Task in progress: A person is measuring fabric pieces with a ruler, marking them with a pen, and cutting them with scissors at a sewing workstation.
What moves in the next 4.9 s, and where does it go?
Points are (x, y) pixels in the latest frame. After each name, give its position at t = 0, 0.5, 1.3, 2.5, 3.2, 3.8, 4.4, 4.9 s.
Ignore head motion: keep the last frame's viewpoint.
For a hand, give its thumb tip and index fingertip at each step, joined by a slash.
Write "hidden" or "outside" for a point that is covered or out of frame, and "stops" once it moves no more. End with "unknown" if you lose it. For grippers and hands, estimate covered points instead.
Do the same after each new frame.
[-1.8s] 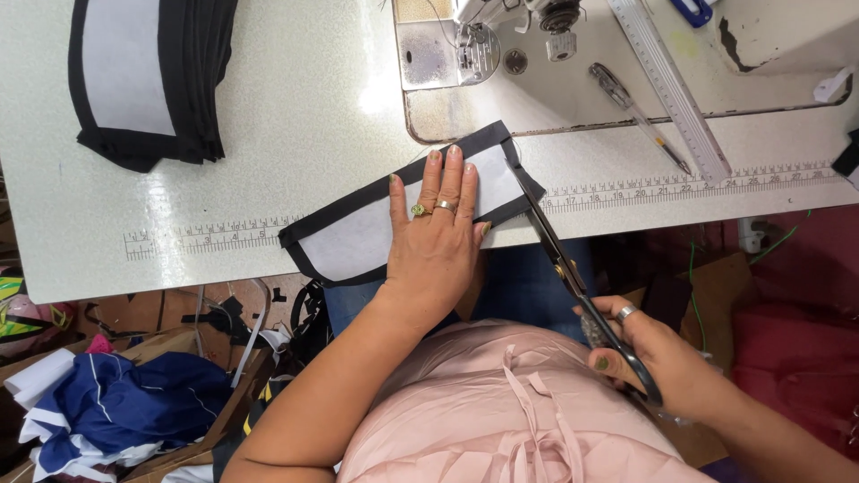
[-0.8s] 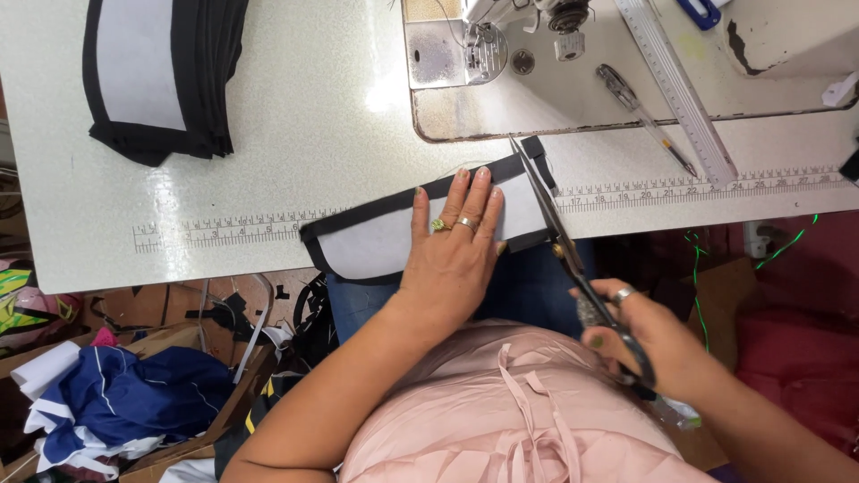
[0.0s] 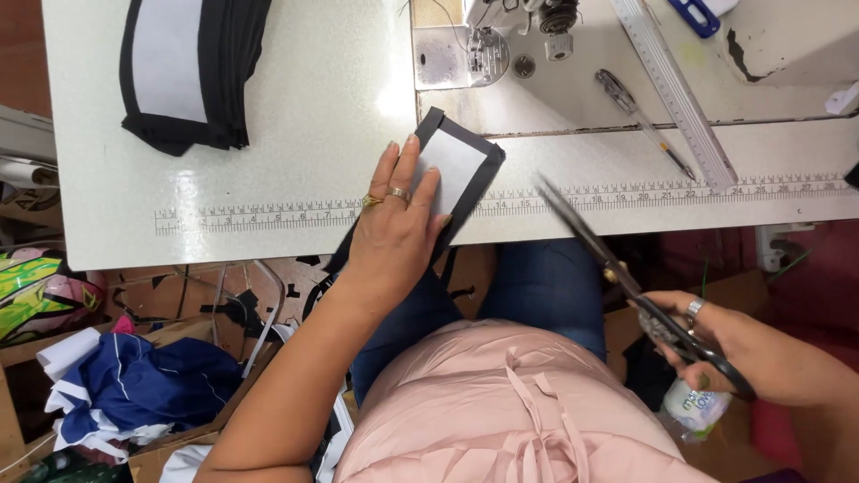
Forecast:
black fabric piece with white interfacing: (423, 195) (415, 204) (425, 216) (381, 138) (442, 198) (441, 189) stops
large black tailor's scissors: (634, 288) (568, 275) (538, 255) (767, 88) (724, 73) stops
left hand: (440, 214)/(435, 175) (418, 223)/(453, 181) (429, 243)/(473, 200) (477, 256)/(462, 177) (415, 244)/(421, 228) (388, 205)/(386, 198) (387, 203)/(387, 199) (387, 201)/(403, 188)
right hand: (678, 375)/(637, 308) (584, 359)/(574, 288) (552, 330)/(554, 285) (780, 166)/(776, 108) (503, 236)/(497, 223) (515, 193)/(510, 188) (513, 186)/(513, 180) (508, 202)/(493, 192)

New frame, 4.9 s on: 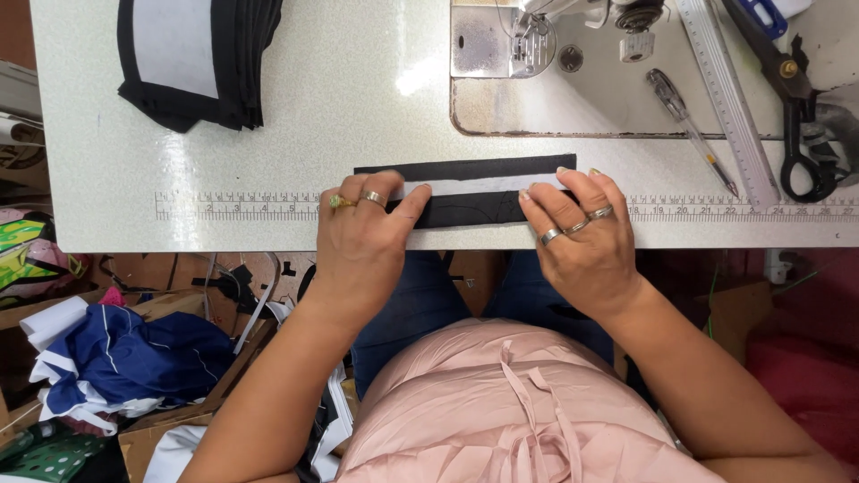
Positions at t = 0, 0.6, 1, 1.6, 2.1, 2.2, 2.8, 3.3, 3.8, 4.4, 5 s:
black fabric piece with white interfacing: (466, 192) (469, 194) (464, 210) (471, 199) (475, 185) (474, 184) (473, 185) (471, 184) (462, 191) (467, 181) (472, 180)
blue thread snips: (765, 16) (765, 16) (765, 16) (765, 16) (765, 16) (765, 16) (762, 12) (759, 8) (492, 158) (763, 31) (733, 54)
left hand: (405, 200)/(424, 188) (406, 201)/(399, 208) (49, 241)/(51, 248) (438, 192)/(441, 160) (442, 148)/(439, 158) (442, 148)/(438, 158) (409, 162)/(434, 161) (427, 144)/(434, 156) (438, 146)/(436, 153) (434, 142)/(436, 154) (108, 220)/(110, 193)
right hand: (536, 210)/(522, 198) (541, 219)/(525, 199) (536, 206)/(518, 204) (547, 224)/(524, 201) (838, 139)/(839, 101) (842, 147)/(844, 106) outside (776, 35)/outside (499, 169)/(486, 144) (765, 53)/(792, 12) (502, 204)/(492, 200)

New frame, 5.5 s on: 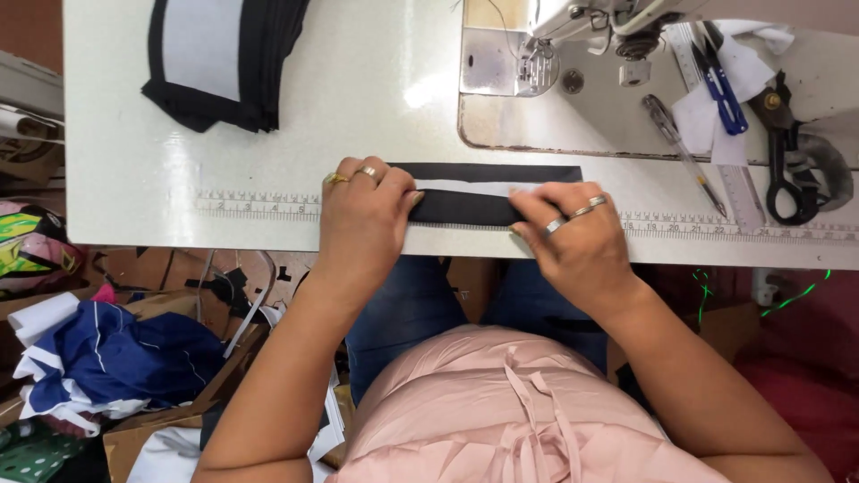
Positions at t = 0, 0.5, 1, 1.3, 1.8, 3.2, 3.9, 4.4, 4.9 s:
left hand: (418, 194)/(409, 187) (408, 197)/(404, 197) (447, 222)/(474, 206) (446, 234)/(471, 210) (474, 288)/(463, 212) (423, 216)/(412, 217) (425, 217)/(409, 211) (452, 241)/(460, 216) (465, 293)/(440, 219)
right hand: (520, 217)/(514, 200) (547, 214)/(549, 207) (549, 212)/(555, 204) (507, 245)/(495, 211) (488, 260)/(472, 223) (533, 214)/(534, 214) (531, 211)/(533, 211) (524, 213)/(525, 207) (480, 266)/(459, 232)

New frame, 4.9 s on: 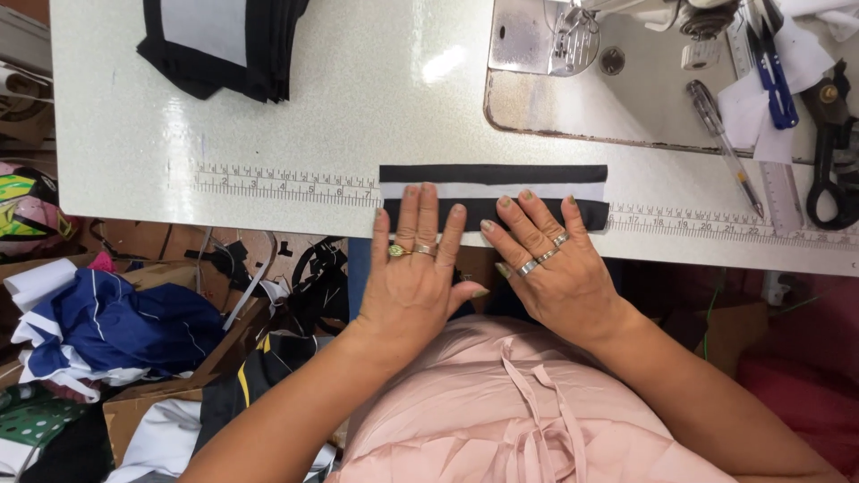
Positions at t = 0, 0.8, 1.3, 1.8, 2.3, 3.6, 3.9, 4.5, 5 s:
black fabric piece with white interfacing: (493, 199) (510, 201) (520, 200) (512, 219) (512, 206) (508, 208) (508, 208) (507, 205) (509, 201)
left hand: (481, 285)/(461, 207) (449, 201)/(464, 170) (493, 202)/(482, 209) (462, 233)/(455, 231) (451, 193)/(432, 190) (510, 279)/(504, 206) (477, 283)/(470, 195) (475, 275)/(480, 197) (471, 273)/(474, 195)
right hand: (501, 258)/(482, 222) (552, 206)/(550, 144) (572, 194)/(570, 210) (600, 235)/(583, 238) (589, 202)/(587, 199) (517, 260)/(513, 204) (512, 260)/(505, 209) (501, 292)/(516, 211) (548, 283)/(570, 217)

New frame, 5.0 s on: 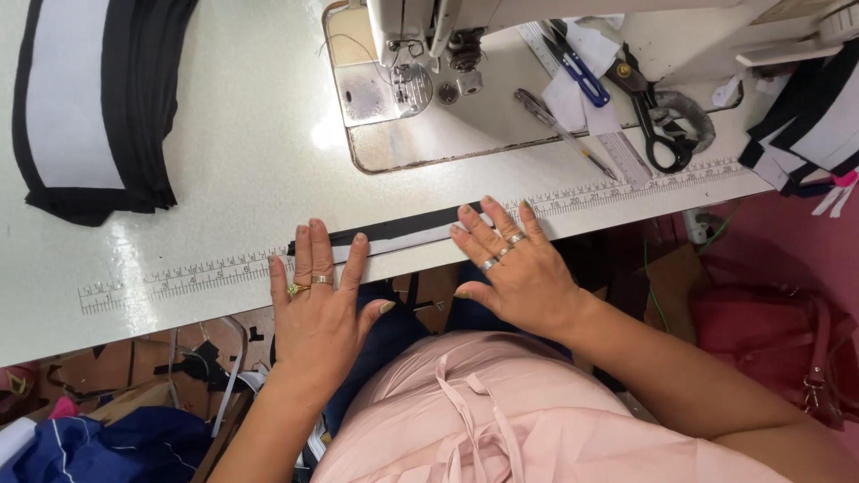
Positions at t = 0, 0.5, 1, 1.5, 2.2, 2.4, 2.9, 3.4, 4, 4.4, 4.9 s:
black fabric piece with white interfacing: (396, 233) (405, 232) (377, 233) (269, 206) (279, 215) (279, 210) (288, 209) (316, 205) (321, 210) stops
blue thread snips: (577, 70) (578, 70) (576, 75) (678, 143) hidden hidden hidden (664, 155) (503, 282) (414, 299) (461, 308)
metal ruler: (584, 105) (584, 105) (584, 105) (584, 105) (584, 105) (584, 105) (582, 89) (595, 131) (431, 237) (350, 249) (355, 247)
white fabric scrap: (574, 86) (574, 86) (574, 86) (574, 86) (574, 86) (576, 82) (577, 62) (577, 36) stops
left hand: (388, 305)/(363, 238) (396, 253)/(362, 239) (368, 245)/(365, 229) (275, 250)/(248, 230) (315, 252)/(290, 206) (325, 249)/(292, 203) (324, 245)/(296, 199) (337, 225)/(311, 185) (345, 244)/(258, 179) (335, 238)/(278, 187) (351, 245)/(284, 193)
right hand: (453, 293)/(450, 231) (606, 117)/(608, 93) (583, 97)/(588, 67) (668, 180)/(656, 148) (628, 127)/(629, 104) (570, 125)/(585, 90) (589, 103)/(613, 85) (629, 161)/(640, 159) (508, 290)/(482, 253) (422, 296)/(393, 256) (463, 315)/(432, 281)

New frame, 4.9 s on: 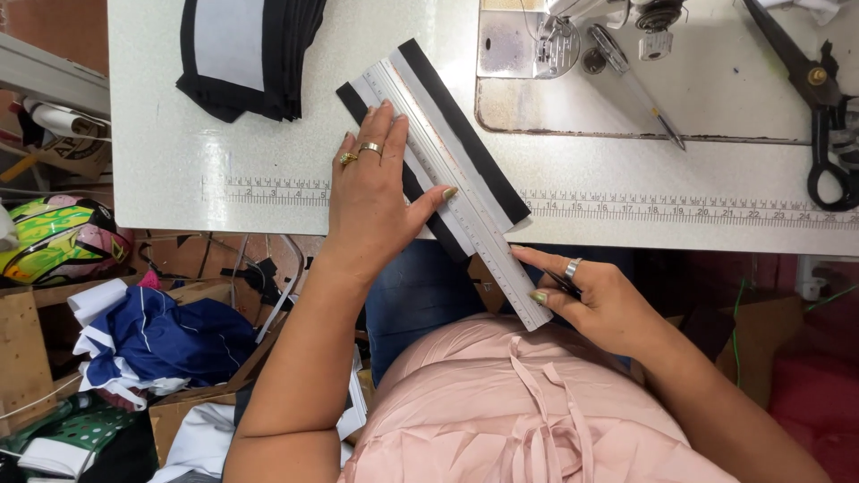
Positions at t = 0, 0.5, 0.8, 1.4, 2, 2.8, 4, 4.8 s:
blue thread snips: (564, 282) (583, 281) (580, 280) (724, 161) (735, 144) stops
clear ballpoint pen: (638, 87) (638, 87) (638, 87) (638, 87) (625, 77) (576, 125) (624, 224) (480, 77)
right hand: (544, 293)/(521, 250) (554, 295)/(533, 258) (553, 295)/(532, 262) (700, 175)/(694, 144) (652, 136)/(659, 89) (476, 146)/(496, 140) (541, 235)/(531, 226) (429, 90)/(424, 88)

